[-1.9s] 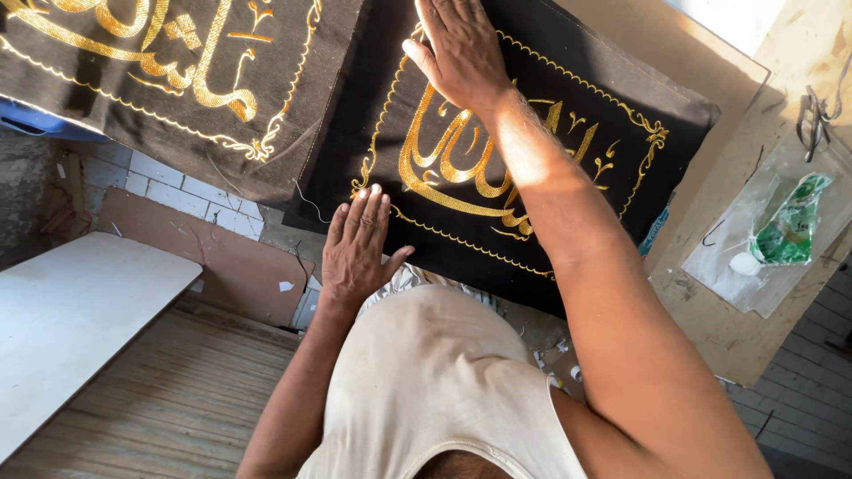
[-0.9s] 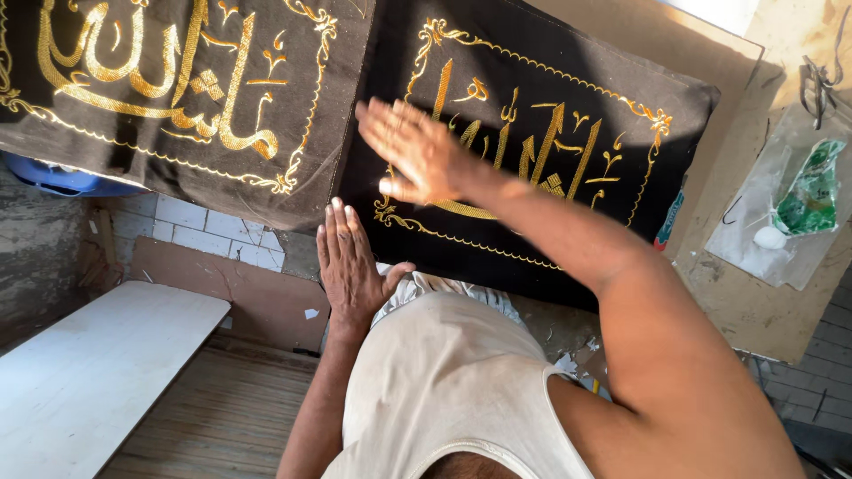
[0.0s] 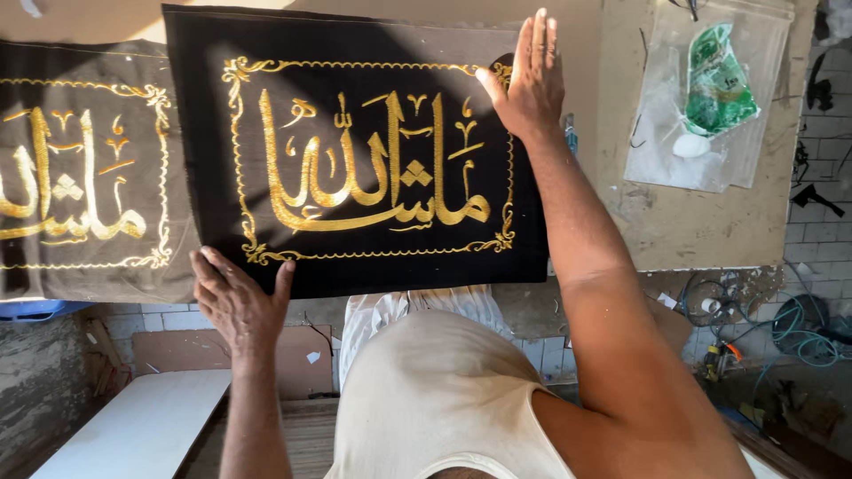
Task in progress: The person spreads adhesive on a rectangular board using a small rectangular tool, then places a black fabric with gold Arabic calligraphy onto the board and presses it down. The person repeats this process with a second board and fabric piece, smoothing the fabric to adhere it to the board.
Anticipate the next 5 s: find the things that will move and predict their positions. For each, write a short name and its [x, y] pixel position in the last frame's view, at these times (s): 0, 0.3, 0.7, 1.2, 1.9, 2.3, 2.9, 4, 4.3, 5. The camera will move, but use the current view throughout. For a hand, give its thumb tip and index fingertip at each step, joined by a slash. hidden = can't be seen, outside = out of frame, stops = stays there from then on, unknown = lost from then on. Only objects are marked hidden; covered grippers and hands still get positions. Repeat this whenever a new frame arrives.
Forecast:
black calligraphy fabric mounted on board: [366, 157] [366, 157] [366, 157] [366, 157] [366, 157] [366, 157] [366, 157] [363, 200] [300, 129] outside
left hand: [288, 266]/[204, 252] [291, 283]/[188, 254] [288, 281]/[182, 254] [452, 286]/[418, 216] [273, 274]/[200, 235] [281, 275]/[204, 239] [283, 274]/[205, 239] [344, 310]/[349, 311] [289, 255]/[295, 254] outside
right hand: [455, 58]/outside [483, 81]/[548, 34] [500, 282]/[550, 231] [450, 291]/[456, 218] [443, 295]/[450, 220] [285, 292]/[268, 214] [509, 243]/[558, 211] [542, 300]/[551, 273] [540, 251]/[556, 219] [400, 168]/[412, 152]

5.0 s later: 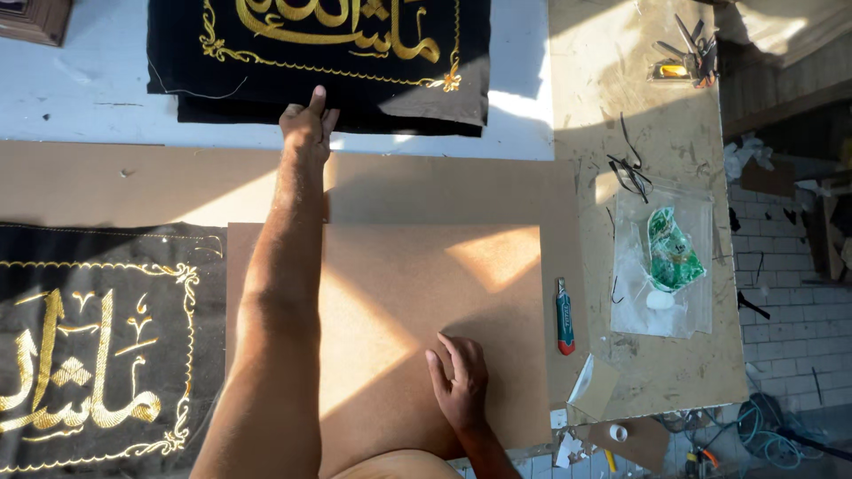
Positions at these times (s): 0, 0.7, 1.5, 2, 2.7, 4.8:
black calligraphy fabric mounted on board: [326, 27] [417, 132] hidden hidden hidden hidden
brown rectangular board: [389, 339] [389, 339] [389, 339] [395, 320] [376, 316] [388, 401]
small rectangular glue spreader card: [594, 387] [594, 387] [619, 384] [672, 320] [595, 423] outside
left hand: [322, 77]/[320, 87] [451, 190]/[431, 196] [450, 313]/[439, 295] [340, 408]/[314, 425] [263, 336]/[246, 328] [271, 317]/[224, 291]
right hand: [431, 352]/[442, 337] [495, 369]/[499, 358] [617, 393]/[615, 393] [667, 339]/[674, 322] [592, 439]/[588, 421] outside

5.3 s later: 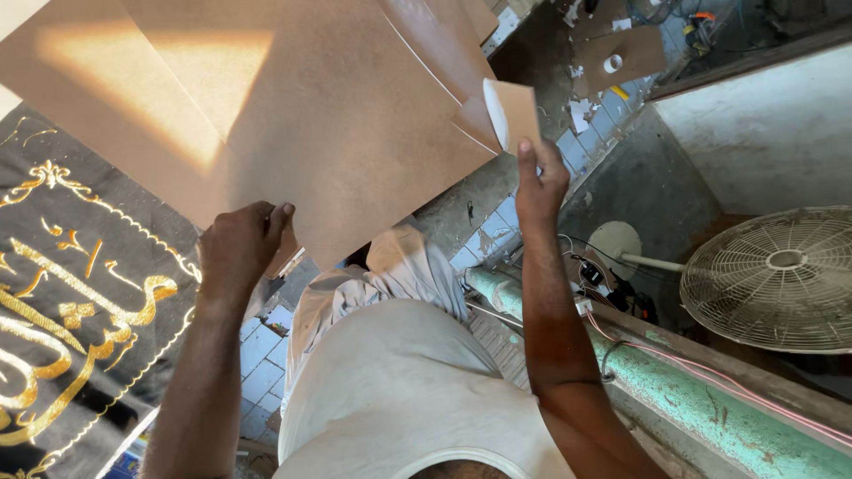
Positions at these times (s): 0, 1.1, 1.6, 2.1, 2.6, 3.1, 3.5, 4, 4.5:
brown rectangular board: [326, 93] [343, 90] [339, 93] [401, 52] [245, 44] [246, 68] [240, 84] [251, 86] [267, 87]
small rectangular glue spreader card: [513, 117] [345, 236] [331, 238] [557, 145] outside [450, 5] [426, 106] [327, 173] [309, 107]
left hand: [289, 207]/[274, 230] [288, 184]/[258, 127] [289, 181]/[259, 127] [382, 208]/[329, 143] [304, 245]/[202, 219] [286, 261]/[233, 269] [291, 261]/[238, 270] [281, 253]/[236, 263] [170, 195]/[161, 200]
right hand: [522, 143]/[523, 130] [387, 252]/[372, 238] [370, 256]/[361, 249] [572, 159]/[563, 150] outside outside/[461, 2] [452, 121]/[435, 108] [368, 191]/[348, 176] [335, 137]/[329, 133]

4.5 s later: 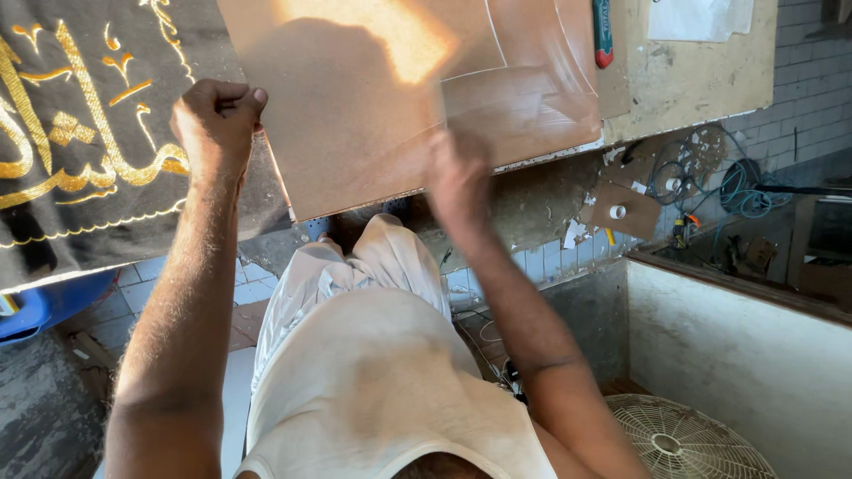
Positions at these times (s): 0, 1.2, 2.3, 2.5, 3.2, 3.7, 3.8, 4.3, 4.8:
brown rectangular board: [406, 67] [400, 58] [448, 78] [414, 35] [439, 83] [428, 92] [423, 97] [430, 103] [459, 115]
small rectangular glue spreader card: [438, 109] outside [570, 178] [648, 189] [565, 158] [568, 161] [567, 161] [397, 256] [491, 219]
left hand: [258, 93]/[246, 92] [258, 88]/[248, 90] [308, 56]/[292, 46] [338, 107]/[319, 85] [391, 184]/[384, 169] [361, 191]/[350, 170] [359, 191]/[352, 171] [351, 187]/[354, 169] [367, 213]/[387, 185]
right hand: [441, 146]/[438, 140] outside [577, 209]/[570, 197] [648, 216]/[640, 204] [576, 190]/[579, 174] [574, 194]/[578, 180] [561, 197]/[563, 186] [422, 271]/[419, 256] [516, 247]/[509, 243]

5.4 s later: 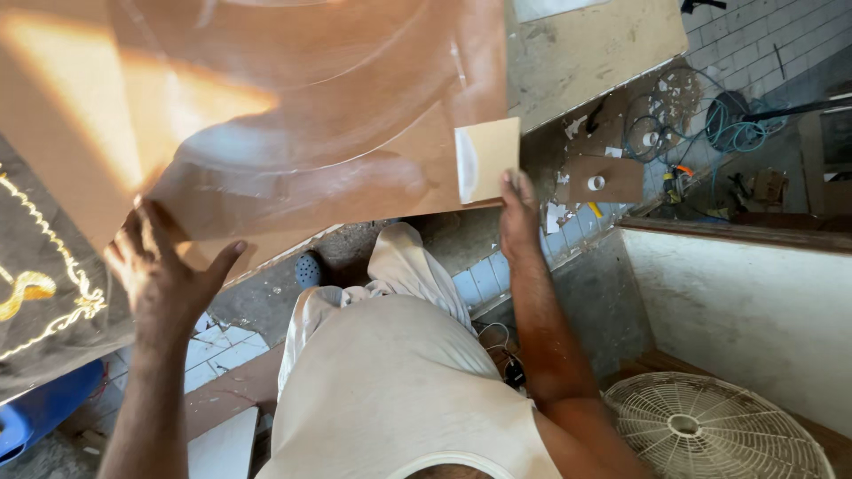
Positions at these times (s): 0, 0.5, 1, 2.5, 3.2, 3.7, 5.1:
loose black fabric with gold calligraphy: [37, 279] [37, 279] [37, 279] [37, 279] [37, 279] [37, 279] outside
brown rectangular board: [306, 100] [287, 126] [274, 125] [260, 122] [262, 120] [268, 116] [224, 90]
small rectangular glue spreader card: [487, 160] outside [541, 20] [353, 179] [494, 164] [508, 83] [527, 82]
left hand: [242, 254]/[142, 210] [261, 290]/[205, 283] [261, 339]/[221, 295] [230, 306]/[149, 269] [225, 306]/[150, 279] [194, 315]/[147, 304] [62, 326]/[61, 326]
right hand: [506, 177]/[501, 168] outside [568, 12]/[559, 13] [391, 195]/[384, 200] [536, 155]/[531, 147] [493, 137]/[516, 97] [398, 214]/[406, 227]

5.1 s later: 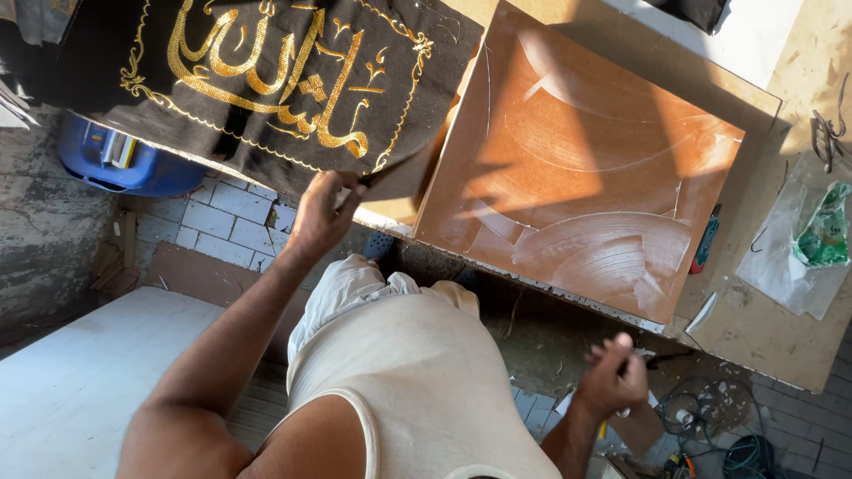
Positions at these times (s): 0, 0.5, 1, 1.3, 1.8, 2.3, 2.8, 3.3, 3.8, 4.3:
loose black fabric with gold calligraphy: [273, 73] [241, 112] [219, 187] [444, 332] [630, 388] [727, 319] [646, 202] [647, 167] [670, 158] [807, 343]
left hand: [363, 191]/[357, 188] [346, 306]/[338, 302] [281, 219]/[299, 167] [244, 200]/[246, 189] [386, 232]/[390, 226] [464, 120]/[457, 108] [519, 12]/[515, 7] outside outside/[508, 2] [333, 295]/[342, 284]
right hand: [623, 334]/[608, 343] [415, 63]/[453, 70] [370, 298]/[357, 272] [562, 344]/[572, 332] [712, 379]/[712, 371] [813, 326]/[803, 321] [765, 151]/[761, 155] [756, 136]/[756, 140] [772, 146]/[767, 150] outside

